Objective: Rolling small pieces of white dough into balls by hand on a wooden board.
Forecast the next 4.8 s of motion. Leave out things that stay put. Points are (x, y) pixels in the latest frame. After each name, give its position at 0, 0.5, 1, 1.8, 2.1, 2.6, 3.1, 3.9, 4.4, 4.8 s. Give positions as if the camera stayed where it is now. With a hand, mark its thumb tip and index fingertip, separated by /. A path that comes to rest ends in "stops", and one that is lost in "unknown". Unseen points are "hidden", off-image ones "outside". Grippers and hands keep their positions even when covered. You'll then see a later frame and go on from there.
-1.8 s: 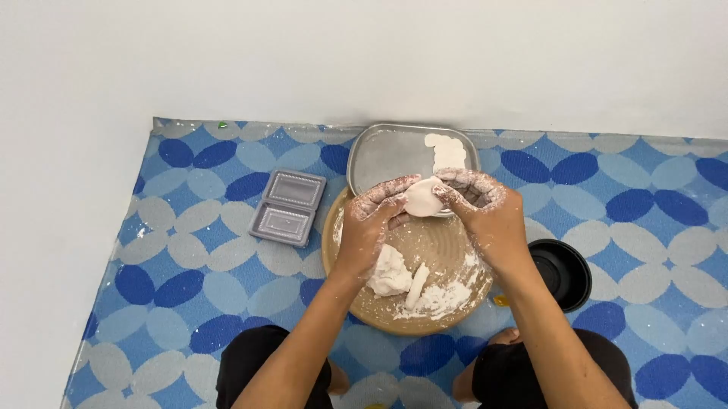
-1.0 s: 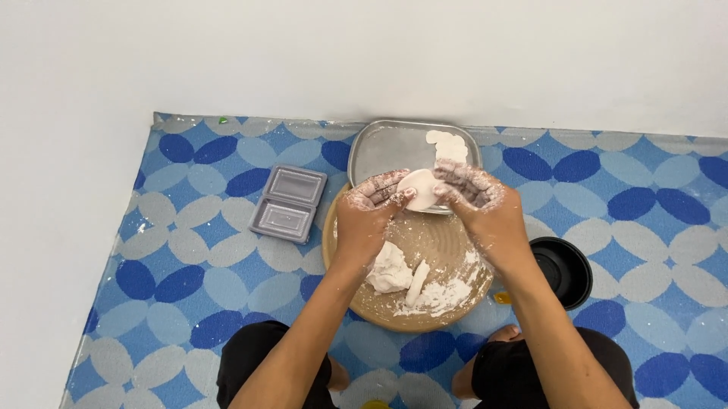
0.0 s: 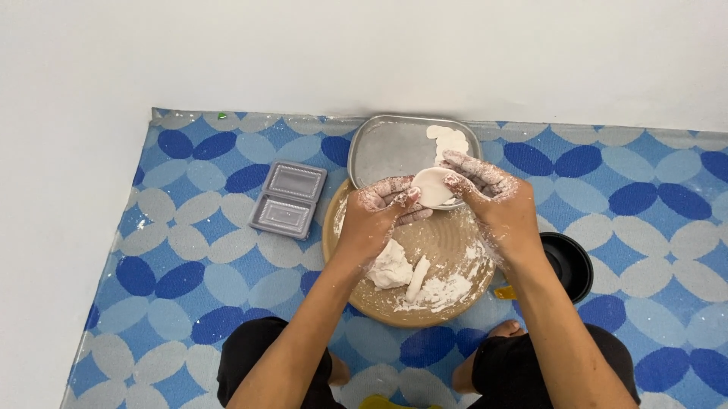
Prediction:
flat white dough disc: (432, 186) (436, 200) (423, 183) (416, 191) (418, 200) (419, 200) (425, 197) (420, 190) (412, 186) (414, 190)
left hand: (411, 196)/(412, 184) (418, 199)/(416, 185) (420, 195)/(393, 164) (415, 202)/(410, 178) (410, 199)/(395, 170) (410, 193)/(400, 170) (416, 198)/(400, 170) (414, 199)/(401, 177) (397, 188)/(394, 176) (401, 188)/(392, 176)
right hand: (446, 185)/(453, 169) (445, 177)/(446, 176) (440, 186)/(445, 177) (430, 202)/(441, 174) (430, 199)/(436, 185) (423, 202)/(425, 188) (438, 200)/(438, 182) (444, 193)/(450, 169) (452, 180)/(447, 164) (425, 203)/(432, 186)

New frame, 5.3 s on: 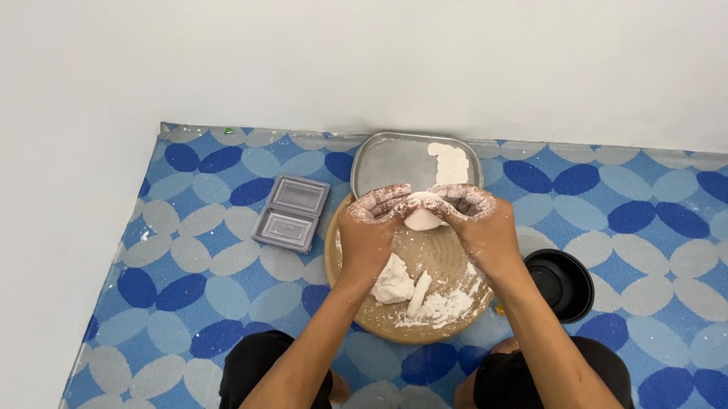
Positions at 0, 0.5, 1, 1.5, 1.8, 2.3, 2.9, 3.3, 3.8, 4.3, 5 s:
left hand: (411, 215)/(394, 193) (410, 212)/(396, 189) (415, 218)/(405, 189) (410, 209)/(402, 189) (409, 208)/(403, 189) (401, 201)/(398, 186) (408, 200)/(403, 182) (410, 197)/(407, 184) (407, 205)/(400, 181) (412, 207)/(400, 182) (417, 211)/(410, 189)
right hand: (429, 208)/(435, 195) (437, 211)/(436, 199) (437, 204)/(445, 184) (433, 211)/(444, 188) (433, 210)/(442, 188) (434, 209)/(440, 188) (433, 208)/(440, 186) (437, 208)/(444, 186) (433, 211)/(440, 193) (438, 216)/(450, 191) (439, 213)/(443, 197)

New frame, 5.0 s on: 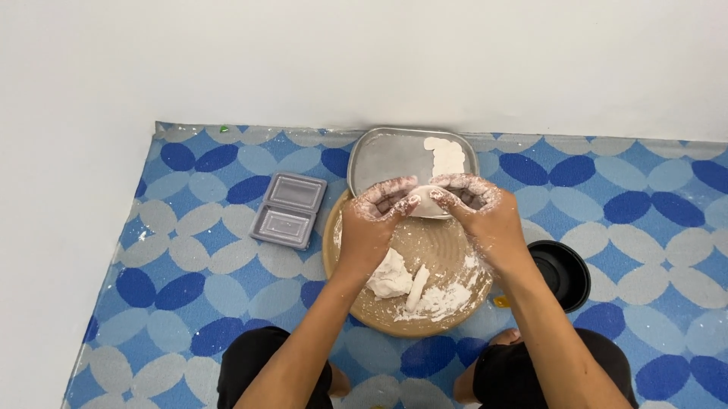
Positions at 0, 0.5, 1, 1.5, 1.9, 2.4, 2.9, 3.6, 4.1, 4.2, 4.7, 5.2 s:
flat white dough disc: (428, 201) (420, 203) (423, 206) (465, 136) (446, 167) (424, 178) (433, 160) stops
white dough log: (417, 289) (417, 289) (417, 289) (417, 289) (417, 289) (417, 289) (417, 289) (417, 289) (418, 289) (418, 284) (415, 279) (433, 230)
left hand: (415, 204)/(408, 182) (411, 202)/(399, 179) (414, 202)/(406, 180) (452, 127)/(453, 118) (436, 153)/(434, 145) (420, 163)/(413, 152) (415, 141)/(410, 126) (397, 298)/(398, 270) (400, 312)/(410, 298) (409, 321)/(414, 304) (415, 303)/(404, 273) (433, 233)/(435, 224)
right hand: (437, 205)/(442, 189) (431, 207)/(436, 188) (437, 204)/(440, 185) (491, 125)/(496, 103) (468, 149)/(470, 136) (438, 168)/(443, 156) (450, 138)/(451, 130) (414, 294)/(405, 273) (431, 297)/(421, 280) (433, 292)/(423, 279) (433, 288)/(424, 278) (429, 229)/(435, 219)

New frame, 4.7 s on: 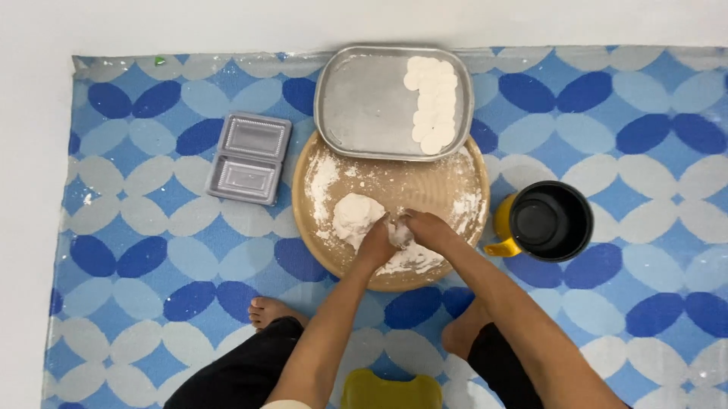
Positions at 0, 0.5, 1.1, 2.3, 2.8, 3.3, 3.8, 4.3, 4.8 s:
white dough log: (397, 232) (410, 223) (391, 246) (390, 252) (387, 236) (386, 229) outside stops
small white dough piece: hidden hidden (444, 152) (469, 171) (436, 170) (414, 191) (404, 166) (405, 174) (413, 183)
left hand: (399, 248)/(387, 218) (411, 192)/(413, 180) (400, 172)/(399, 143) (398, 175)/(391, 200) (379, 248)/(376, 226) (393, 225)/(380, 199) (411, 201)/(408, 159) (410, 178)/(407, 160) (387, 198)/(404, 173)
right hand: (417, 232)/(408, 222) (407, 186)/(414, 172) (443, 165)/(446, 141) (497, 116)/(470, 169) (421, 189)/(425, 165) (389, 212)/(402, 193) (406, 177)/(410, 156) (412, 232)/(418, 171) (427, 199)/(431, 193)

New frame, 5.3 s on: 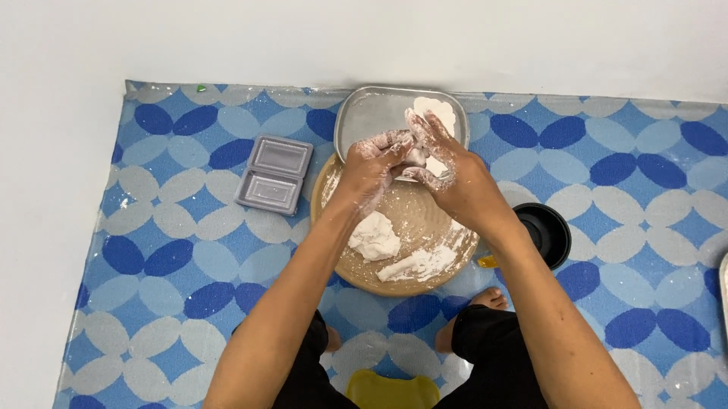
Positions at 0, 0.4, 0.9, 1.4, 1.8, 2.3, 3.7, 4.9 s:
small white dough piece: (414, 155) (419, 155) (408, 142) (411, 154) (395, 140) (407, 153) (396, 146) (407, 162)
left hand: (408, 149)/(411, 138) (422, 158)/(383, 148) (408, 155)/(414, 148) (398, 165)/(407, 153) (400, 148)/(402, 140) (391, 160)/(417, 153) (400, 159)/(400, 149) (415, 178)/(421, 152)
right hand: (404, 168)/(412, 129) (426, 158)/(428, 157) (412, 182)/(427, 123) (423, 156)/(417, 150) (407, 166)/(418, 112) (427, 163)/(428, 154) (390, 174)/(403, 131) (408, 179)/(406, 146)

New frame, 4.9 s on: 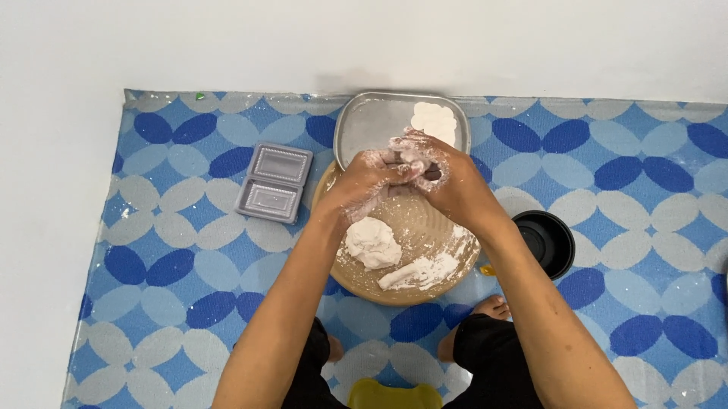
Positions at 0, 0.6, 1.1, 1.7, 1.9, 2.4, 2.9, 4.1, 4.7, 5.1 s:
small white dough piece: (403, 162) (479, 153) (414, 162) (396, 162) (392, 157) (402, 163) (461, 148) (377, 148) (401, 147) (407, 165)
left hand: (411, 178)/(417, 152) (399, 152)/(415, 142) (374, 125)/(410, 133) (390, 160)/(387, 140) (391, 149)/(388, 133) (342, 125)/(397, 132) (336, 122)/(379, 124) (370, 132)/(385, 126) (324, 117)/(388, 112) (403, 158)/(385, 100)
right hand: (404, 180)/(401, 147) (513, 113)/(491, 152) (422, 175)/(412, 145) (429, 168)/(466, 89) (429, 163)/(452, 94) (417, 148)/(411, 116) (496, 111)/(458, 135) (481, 129)/(430, 123) (442, 122)/(429, 103) (418, 135)/(398, 123)

